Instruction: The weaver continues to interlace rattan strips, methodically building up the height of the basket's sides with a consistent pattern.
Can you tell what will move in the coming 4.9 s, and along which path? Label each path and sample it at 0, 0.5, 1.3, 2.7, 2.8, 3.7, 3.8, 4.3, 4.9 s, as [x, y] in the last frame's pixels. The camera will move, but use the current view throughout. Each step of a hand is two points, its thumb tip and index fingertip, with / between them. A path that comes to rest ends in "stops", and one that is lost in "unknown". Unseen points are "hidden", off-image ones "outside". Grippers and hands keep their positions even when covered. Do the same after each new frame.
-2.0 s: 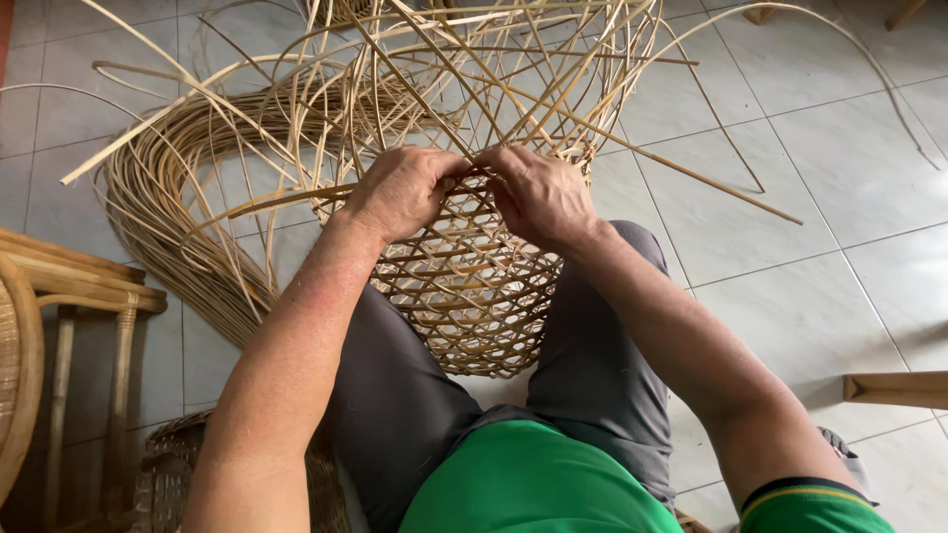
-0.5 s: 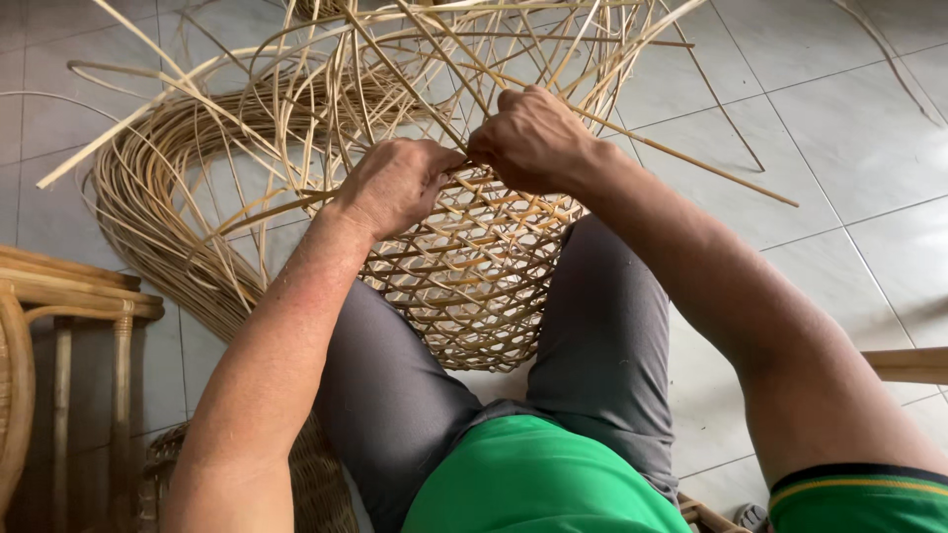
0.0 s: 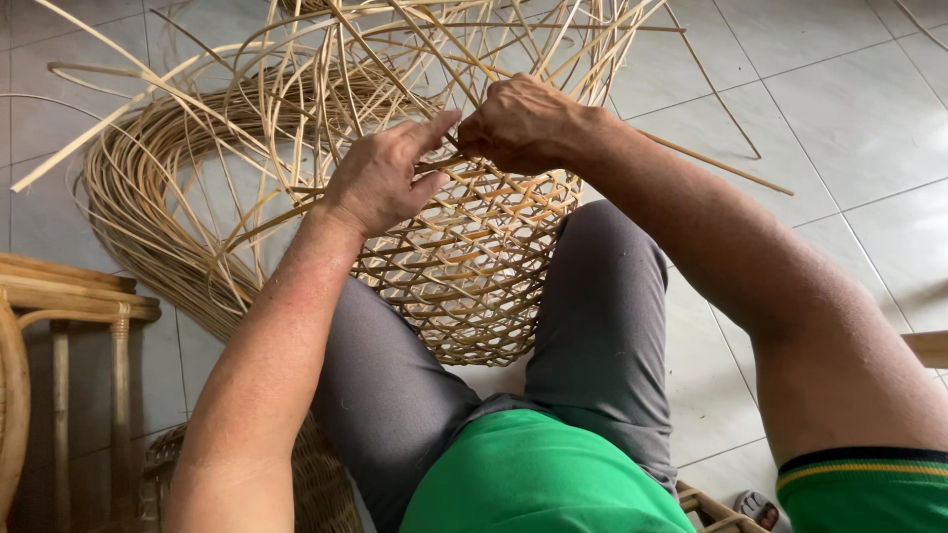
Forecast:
left hand: [444, 172]/[458, 111] [445, 166]/[444, 146] [455, 156]/[458, 146] [457, 156]/[451, 146] [457, 155]/[451, 147] [456, 155]/[481, 105] [455, 158]/[470, 114] [453, 161]/[463, 135] [455, 161]/[472, 135]
right hand: [464, 147]/[466, 155] [466, 149]/[471, 156] [519, 169]/[496, 139] [469, 138]/[517, 150] [471, 133]/[513, 151] [500, 142]/[493, 139] [498, 143]/[494, 130] [468, 128]/[494, 132] [487, 126]/[497, 127]

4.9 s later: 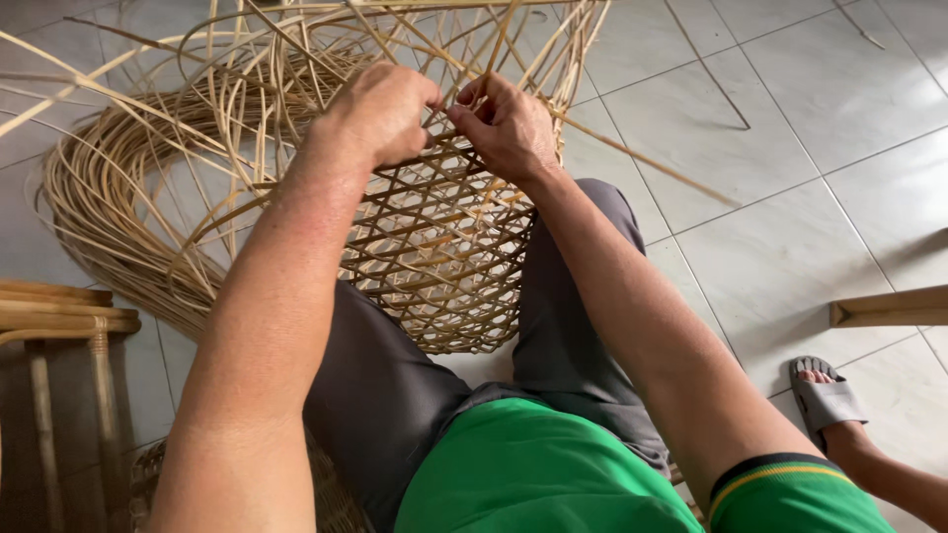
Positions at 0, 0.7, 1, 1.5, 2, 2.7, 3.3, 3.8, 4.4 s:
left hand: [423, 145]/[439, 118] [443, 127]/[403, 113] [409, 146]/[395, 140] [404, 145]/[411, 142] [470, 146]/[466, 158] [445, 141]/[457, 118] [447, 157]/[425, 101] [440, 140]/[414, 106] [421, 142]/[432, 139]
right hand: [453, 107]/[464, 107] [460, 148]/[444, 129] [467, 146]/[451, 129] [499, 171]/[518, 133] [552, 181]/[574, 160] [521, 158]/[482, 124] [488, 135]/[482, 134] [481, 136]/[484, 133] [480, 132]/[484, 137]

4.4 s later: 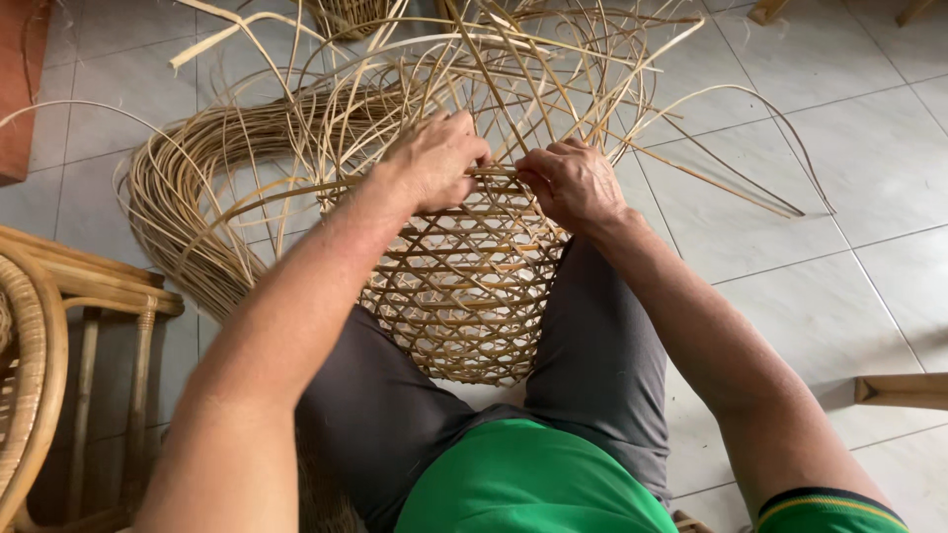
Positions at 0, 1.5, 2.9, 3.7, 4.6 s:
left hand: [466, 179]/[476, 177] [452, 187]/[446, 202] [413, 190]/[416, 180] [384, 184]/[393, 190] [405, 185]/[397, 187]
right hand: [519, 175]/[522, 180] [520, 174]/[526, 176] [504, 167]/[507, 165] [442, 155]/[451, 159] [444, 157]/[456, 163]

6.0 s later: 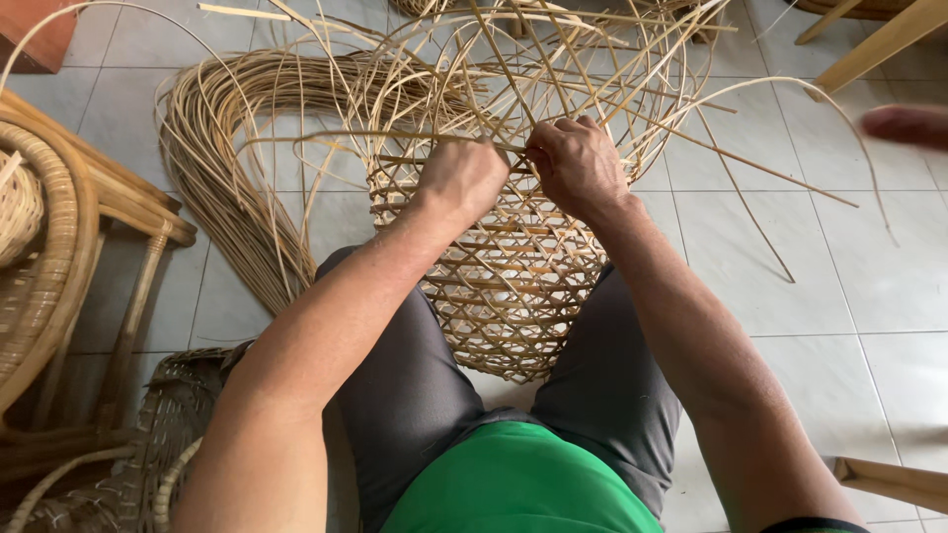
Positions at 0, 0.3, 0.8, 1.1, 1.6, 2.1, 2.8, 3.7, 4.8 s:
left hand: [482, 174]/[477, 173] [486, 165]/[483, 167] [485, 173]/[489, 179] [421, 169]/[437, 159] [447, 161]/[449, 162] [525, 171]/[532, 146] [523, 188]/[527, 175] [467, 216]/[457, 195] [513, 134]/[474, 116]
right hand: [529, 148]/[533, 154] [527, 150]/[531, 153] [529, 151]/[534, 156] [527, 154]/[533, 154] [531, 158]/[538, 158] [533, 158]/[539, 156] [551, 187]/[548, 178] [539, 178]/[544, 187] [532, 180]/[541, 180]

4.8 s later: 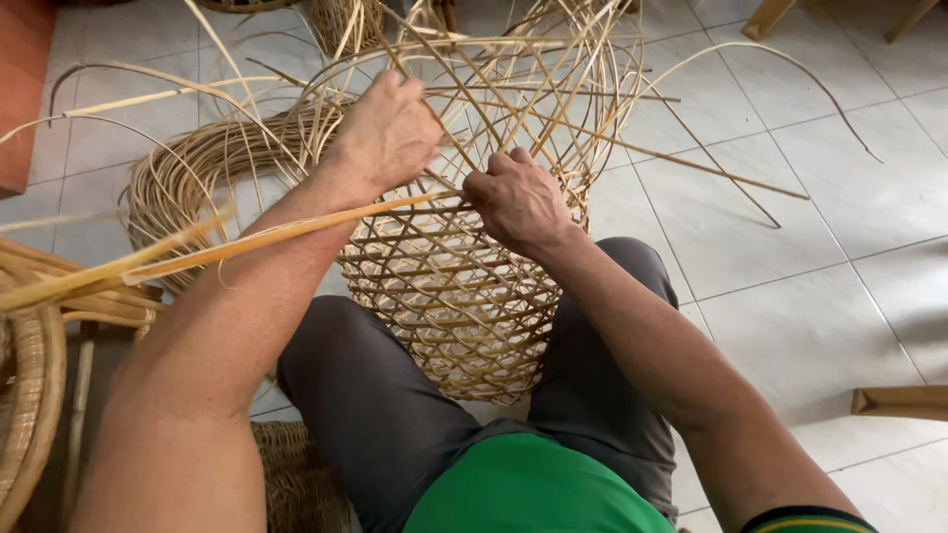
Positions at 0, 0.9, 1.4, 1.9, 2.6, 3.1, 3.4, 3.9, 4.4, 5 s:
long rattan strip: hidden hidden hidden [340, 320] [268, 238] [215, 178] [346, 103] [375, 100] [381, 119] [339, 102]
left hand: [432, 156]/[389, 148] [397, 167]/[392, 163] [406, 194]/[404, 183] [326, 364]/[312, 364] [170, 464]/[172, 389] [437, 186]/[433, 203] [456, 192]/[446, 209] [426, 189]/[401, 186] [437, 208]/[402, 193] [438, 205]/[411, 175]

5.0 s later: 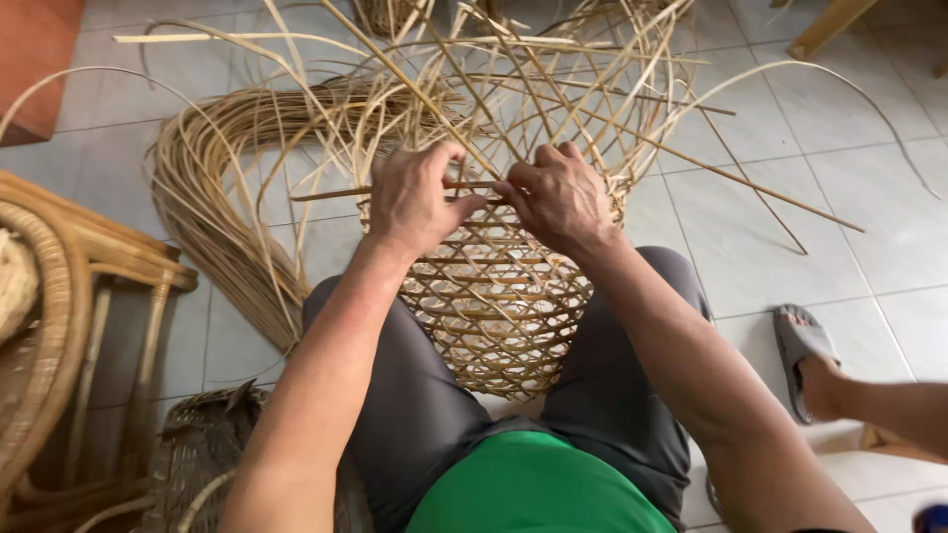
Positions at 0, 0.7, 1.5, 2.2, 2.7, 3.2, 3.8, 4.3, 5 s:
long rattan strip: [403, 80] [416, 96] [426, 108] [406, 108] [358, 102] [330, 103] [333, 99] [320, 94] [367, 101]
left hand: [488, 196]/[463, 162] [480, 212]/[465, 193] [477, 199]/[485, 192] [514, 166]/[486, 189] [505, 170]/[482, 189] [534, 192]/[506, 205] [533, 170]/[514, 188] [529, 179]/[515, 191] [534, 172]/[517, 190]
right hand: [500, 183]/[516, 187] [501, 182]/[519, 194] [502, 184]/[521, 196] [509, 188]/[524, 191] [523, 219]/[525, 181] [546, 250]/[590, 172] [591, 184]/[582, 169] [500, 145]/[516, 148] [518, 142]/[532, 142]

